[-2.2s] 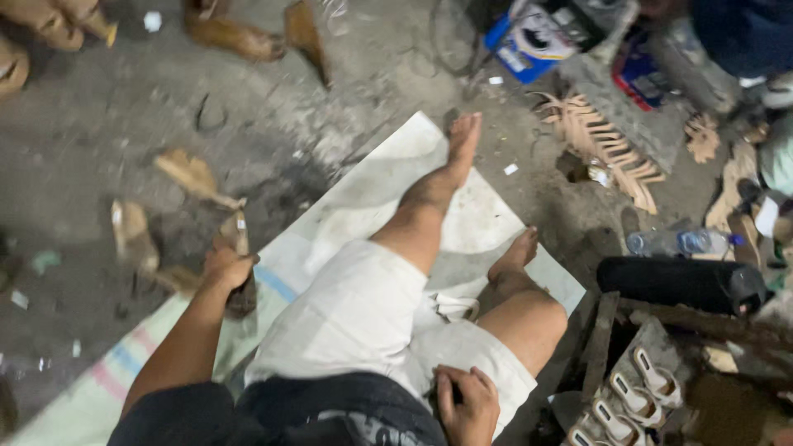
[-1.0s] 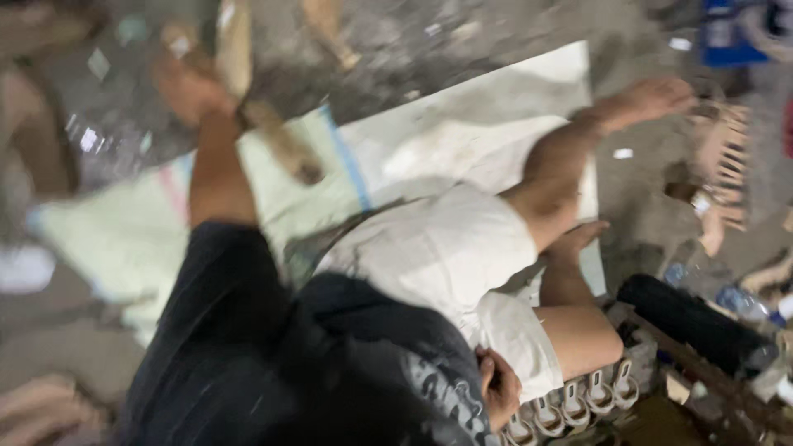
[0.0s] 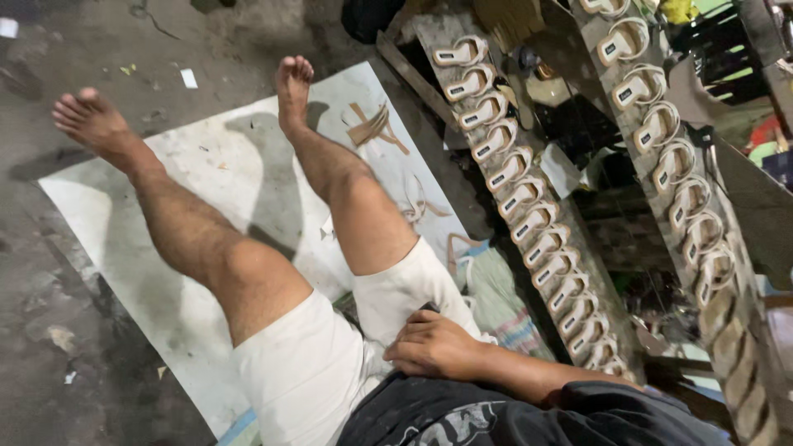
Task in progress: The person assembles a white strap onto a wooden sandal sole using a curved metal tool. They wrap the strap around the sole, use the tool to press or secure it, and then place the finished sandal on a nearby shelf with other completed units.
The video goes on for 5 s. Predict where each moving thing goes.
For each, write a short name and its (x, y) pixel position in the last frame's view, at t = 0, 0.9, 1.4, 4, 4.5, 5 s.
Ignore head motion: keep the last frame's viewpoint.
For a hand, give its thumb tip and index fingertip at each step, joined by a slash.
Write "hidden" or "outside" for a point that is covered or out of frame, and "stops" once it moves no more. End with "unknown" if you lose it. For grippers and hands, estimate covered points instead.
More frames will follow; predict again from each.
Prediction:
wooden shoe last: hidden (338, 437) outside (449, 229) (411, 267) (424, 256)
curved-head hammer with wooden handle: (429, 308) (436, 357) (436, 357) (436, 357) (436, 357) (418, 347)
right hand: (401, 370)/(390, 357) (358, 314)/(328, 279) (324, 357)/(282, 274) (468, 220)/(432, 205) (442, 271)/(410, 271) (453, 270)/(437, 252)

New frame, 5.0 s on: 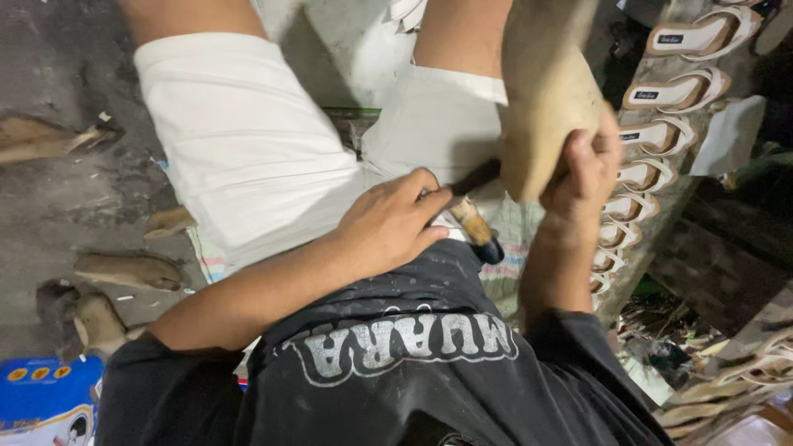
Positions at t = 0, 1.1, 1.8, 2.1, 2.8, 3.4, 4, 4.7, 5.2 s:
wooden shoe last: (548, 99) (323, 116) (338, 70) (355, 73) (331, 157) (286, 80) (435, 209) (425, 225) (415, 233)
tan sandal sole: hidden (763, 401) (763, 401) outside (120, 27) (245, 132) (346, 109) (431, 90) (408, 110)
curved-head hammer with wooden handle: (468, 213) (478, 252) stops
left hand: (442, 235)/(442, 194) (333, 143)/(316, 85) (346, 104)/(312, 27) (339, 73)/(326, 4) outside (171, 120)/outside (374, 133)/(465, 168) (359, 135)/(468, 144) (348, 166)/(452, 173)
right hand: (573, 142)/(563, 108) (698, 213)/(681, 207) outside/(724, 428) (724, 401)/(732, 396) (350, 154)/(342, 83) (392, 175)/(391, 89) (540, 123)/(546, 86) (502, 125)/(501, 96) (482, 130)/(480, 107)

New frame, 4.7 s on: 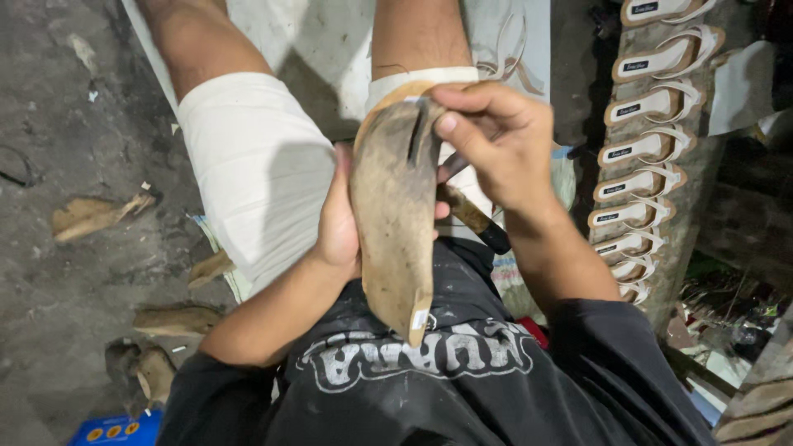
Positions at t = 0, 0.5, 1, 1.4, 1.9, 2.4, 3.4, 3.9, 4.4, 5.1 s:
wooden shoe last: (396, 211) (393, 220) (388, 229) (375, 220) (370, 199) (359, 194) (368, 189) (421, 194) (366, 166) (388, 182)
tan sandal sole: (394, 97) (379, 117) (373, 122) (371, 127) (371, 112) (329, 103) (373, 120) (437, 84) (340, 60) (373, 97)
long white sandal strap: (515, 192) (515, 192) (515, 192) (515, 192) (515, 192) (560, 136) (645, 140) (435, 167) (350, 149) (369, 186)
left hand: (331, 142)/(426, 137) (328, 170)/(421, 164) (295, 168)/(387, 149) (363, 164)/(351, 130) (351, 142)/(340, 123) (332, 143)/(322, 126) (350, 139)/(334, 109) (429, 128)/(427, 98) (366, 136)/(349, 85) (390, 146)/(375, 104)
right hand: (445, 115)/(440, 92) (435, 123)/(430, 104) (413, 134)/(408, 118) (454, 183)/(450, 159) (535, 87)/(532, 87) (603, 80)/(606, 86) (682, 93)/(676, 93) (450, 150)/(456, 138) (386, 129)/(390, 124) (412, 149)/(411, 143)

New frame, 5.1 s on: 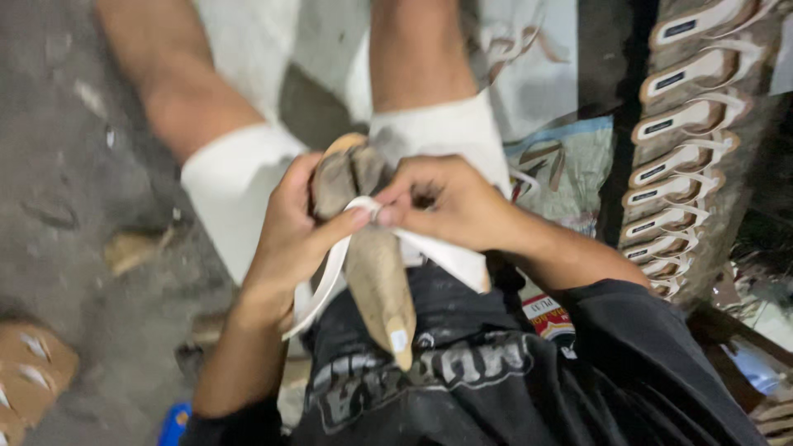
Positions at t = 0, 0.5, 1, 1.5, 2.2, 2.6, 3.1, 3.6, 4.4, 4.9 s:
wooden shoe last: (369, 248) (345, 242) (335, 229) (341, 233) (358, 214) (389, 208) (390, 227) (387, 237) (404, 244) (409, 248)
tan sandal sole: (347, 142) (325, 160) (315, 153) (307, 138) (319, 105) (359, 95) (363, 111) (361, 126) (374, 146) (395, 154)
long white sandal strap: (363, 206) (335, 205) (330, 203) (336, 194) (352, 174) (384, 162) (370, 211) (381, 195) (396, 217) (395, 221)
short white sandal strap: hidden hidden outside outside (499, 58) (426, 249) (383, 239) (402, 218) (422, 210) (416, 205)
left hand: (367, 210)/(347, 160) (327, 195)/(312, 169) (321, 191)/(307, 167) (325, 187)/(315, 153) (349, 183)/(321, 129) (393, 170)/(365, 110) (394, 185)/(370, 120) (389, 212)/(366, 133) (397, 243)/(374, 157) (389, 237)/(373, 160)
right hand: (390, 215)/(389, 206) outside outside outside (510, 53)/(497, 46) (483, 242)/(469, 223) (385, 258)/(381, 220) (416, 233)/(409, 205) (435, 199)/(443, 175) (435, 172)/(422, 162)

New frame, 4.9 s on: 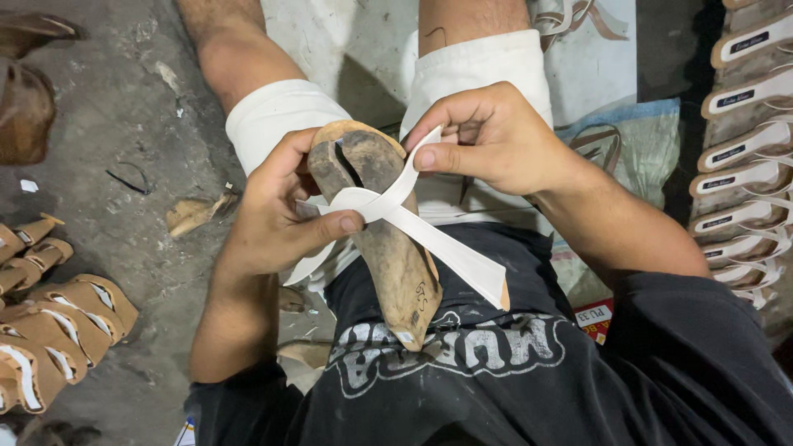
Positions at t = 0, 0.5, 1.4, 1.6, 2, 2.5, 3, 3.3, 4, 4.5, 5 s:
wooden shoe last: (382, 235) (384, 245) (400, 272) (405, 269) (402, 272) (402, 282) (363, 324) (395, 269) (385, 239) (359, 255) (367, 259)
tan sandal sole: (372, 131) (365, 146) (407, 159) (411, 161) (416, 167) (421, 180) (383, 266) (410, 152) (363, 122) (340, 139) (348, 148)
long white sandal strap: (365, 202) (371, 218) (404, 244) (404, 230) (412, 227) (410, 241) (358, 329) (386, 224) (383, 188) (355, 209) (367, 225)
short white sandal strap: (396, 192) (403, 210) (361, 222) (375, 223) (382, 211) (381, 218) (384, 286) (365, 205) (348, 195) (321, 216) (391, 222)
left hand: (359, 219)/(350, 139) (369, 235)/(368, 152) (397, 246)/(359, 189) (375, 237)/(362, 217) (374, 201)/(370, 190) (368, 209)/(371, 195) (416, 248)/(470, 234) (351, 199)/(367, 195) (344, 253)/(342, 250) (334, 230)/(323, 168) (351, 211)/(354, 152)
right hand: (421, 159)/(409, 150) (423, 166)/(424, 139) (400, 238)/(409, 173) (412, 228)/(422, 170) (427, 245)/(428, 182) (430, 255)/(436, 198) (381, 329)/(390, 255) (396, 202)/(403, 180) (436, 230)/(447, 228) (424, 237)/(450, 237) (421, 233)/(442, 226)

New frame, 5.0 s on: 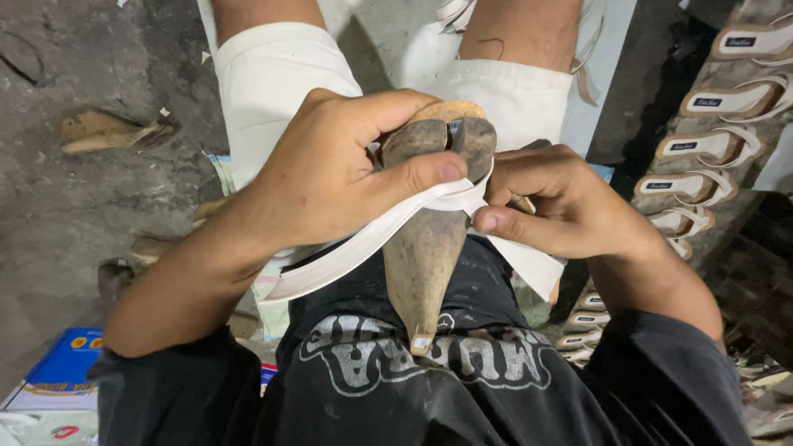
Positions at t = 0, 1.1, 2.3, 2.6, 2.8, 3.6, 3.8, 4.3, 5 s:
wooden shoe last: (431, 229) (432, 215) (450, 218) (488, 224) (503, 230) (562, 279) (540, 332) (378, 203) (366, 205)
tan sandal sole: (446, 110) (448, 86) (474, 95) (458, 173) (484, 163) (559, 247) (552, 307) (407, 136) (386, 173)
long white sandal strap: (440, 195) (451, 155) (473, 165) (499, 183) (509, 191) (522, 291) (456, 333) (397, 188) (382, 219)
short white sandal strap: (468, 196) (406, 156) (433, 154) (509, 145) (549, 147) (626, 267) (536, 329) (401, 163) (365, 172)
left hand: (457, 173)/(463, 114) (435, 174)/(397, 113) (423, 210)/(403, 208) (419, 201)/(418, 201) (425, 192)/(433, 200) (464, 265)/(470, 241) (467, 320)/(545, 298) (392, 223)/(383, 109) (358, 235)/(376, 142)
right hand: (486, 215)/(500, 213) (484, 175)/(486, 171) (514, 190)/(511, 186) (552, 191)/(533, 170) (559, 195)/(537, 156) (587, 239)/(562, 213) (552, 290)/(543, 261) (443, 224)/(459, 217) (436, 206)/(437, 209)

